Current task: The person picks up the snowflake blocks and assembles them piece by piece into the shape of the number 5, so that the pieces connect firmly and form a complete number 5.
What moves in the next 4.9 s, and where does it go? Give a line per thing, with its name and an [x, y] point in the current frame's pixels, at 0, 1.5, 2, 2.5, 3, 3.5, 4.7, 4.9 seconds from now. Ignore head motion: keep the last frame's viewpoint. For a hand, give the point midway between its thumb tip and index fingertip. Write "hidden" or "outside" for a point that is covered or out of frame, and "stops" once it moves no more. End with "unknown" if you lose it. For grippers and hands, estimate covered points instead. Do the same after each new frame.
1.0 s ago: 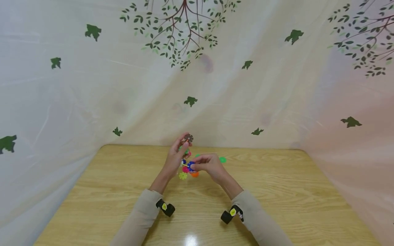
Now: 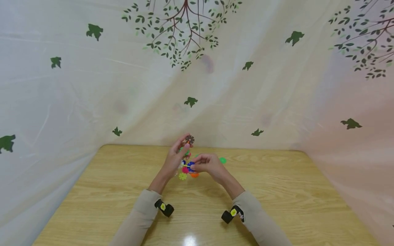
multicolored snowflake block assembly: [187, 155] [186, 158] [186, 158] [183, 155] [180, 153] stops
orange snowflake block: hidden [207, 166] [209, 167] [205, 165] [196, 163] stops
left hand: [189, 139] [191, 142] [191, 142] [186, 139] [180, 137] stops
right hand: [192, 165] [207, 166] [209, 168] [205, 165] [196, 163] stops

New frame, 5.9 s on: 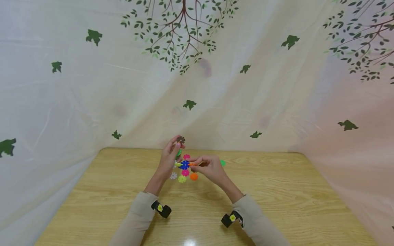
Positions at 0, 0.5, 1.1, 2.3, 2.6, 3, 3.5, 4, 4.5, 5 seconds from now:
orange snowflake block: [193, 164] [193, 164] [201, 159] [194, 162] [193, 162] [194, 163] [195, 162] stops
orange snowflake block: [194, 176] [194, 176] [194, 176] [194, 176] [194, 176] [195, 177] [199, 176] [200, 160] stops
left hand: [180, 139] [180, 137] [193, 154] [189, 160] [189, 159] [190, 161] [190, 160] [189, 158] stops
right hand: [192, 167] [191, 167] [199, 158] [197, 171] [194, 176] [194, 178] [199, 174] [201, 159] stops

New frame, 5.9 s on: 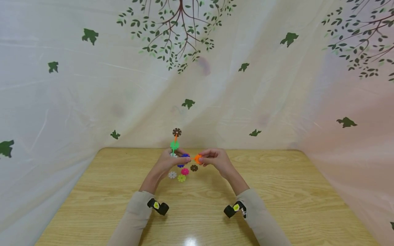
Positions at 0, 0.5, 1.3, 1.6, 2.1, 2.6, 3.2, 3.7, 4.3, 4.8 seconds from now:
multicolored snowflake block assembly: [177, 149] [178, 149] [178, 149] [178, 149] [178, 149] [178, 149] [179, 144] [182, 141] [191, 141] [183, 139]
orange snowflake block: [193, 159] [194, 160] [194, 160] [193, 158] [193, 160] [194, 159] [193, 154] [188, 154] [190, 153] [181, 151]
orange snowflake block: [198, 159] [199, 160] [199, 160] [198, 158] [198, 160] [199, 159] [198, 156] [192, 159] [192, 159] [183, 157]
left hand: [189, 157] [190, 158] [190, 158] [189, 157] [190, 158] [190, 157] [187, 146] [184, 142] [189, 146] [183, 145]

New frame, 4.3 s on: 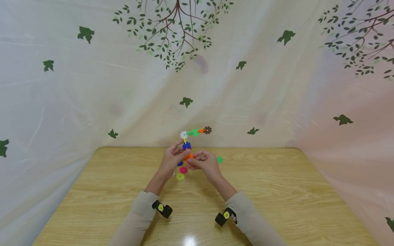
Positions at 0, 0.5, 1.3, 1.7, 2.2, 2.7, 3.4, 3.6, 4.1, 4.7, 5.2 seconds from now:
multicolored snowflake block assembly: [189, 139] [181, 138] [182, 139] [184, 140] [182, 140] [183, 140] stops
orange snowflake block: [188, 152] [179, 150] [180, 150] [181, 152] [180, 151] [182, 152] stops
orange snowflake block: [190, 158] [181, 156] [181, 157] stops
brown snowflake block: [192, 166] [192, 166] [192, 166] [192, 166] [194, 167] [195, 163] [193, 158] [193, 157] [193, 157] [193, 157] [190, 157]
right hand: [191, 159] [193, 159] [193, 165] [192, 165] [194, 168] [196, 162] [195, 157] [195, 156] [194, 156] stops

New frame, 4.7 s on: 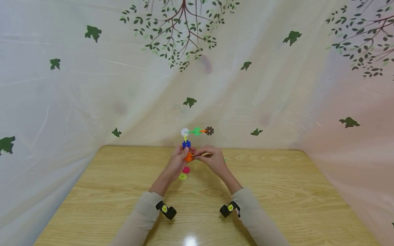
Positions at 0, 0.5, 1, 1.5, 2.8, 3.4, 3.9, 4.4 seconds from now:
left hand: [190, 147] [190, 145] [191, 146] [193, 145] [182, 140] stops
right hand: [195, 156] [194, 156] [193, 158] [194, 157] [204, 154] [221, 159] stops

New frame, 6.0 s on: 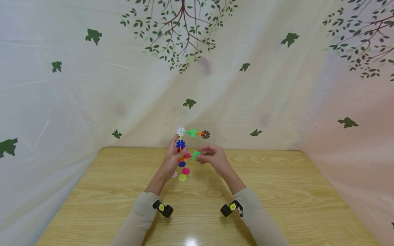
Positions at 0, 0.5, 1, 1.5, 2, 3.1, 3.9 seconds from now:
orange snowflake block: [181, 150] [182, 151] [182, 150] [184, 151] [181, 150] [174, 145] [173, 148]
orange snowflake block: [182, 159] [183, 159] [182, 156] [184, 156] [181, 154] [174, 149] [173, 152]
green snowflake block: [196, 156] [195, 157] [196, 156] [196, 156] [194, 156] [188, 151] [186, 154]
right hand: [198, 154] [196, 155] [197, 154] [197, 155] [195, 155] [190, 171] [183, 176]

